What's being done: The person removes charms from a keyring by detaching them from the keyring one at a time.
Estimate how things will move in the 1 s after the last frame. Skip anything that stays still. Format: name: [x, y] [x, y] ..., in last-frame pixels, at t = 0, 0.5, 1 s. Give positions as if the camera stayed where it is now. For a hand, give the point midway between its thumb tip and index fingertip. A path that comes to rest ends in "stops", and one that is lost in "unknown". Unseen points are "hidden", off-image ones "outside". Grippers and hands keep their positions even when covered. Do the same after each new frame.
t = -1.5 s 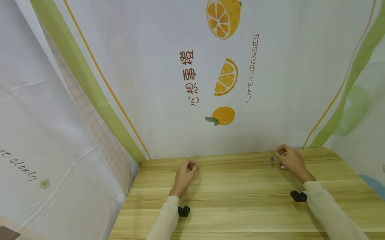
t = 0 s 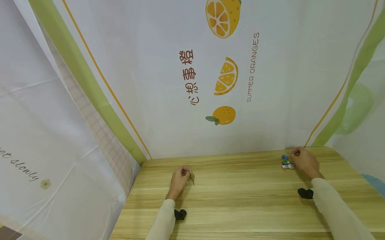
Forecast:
right hand: [290, 154] [296, 158] [302, 161]

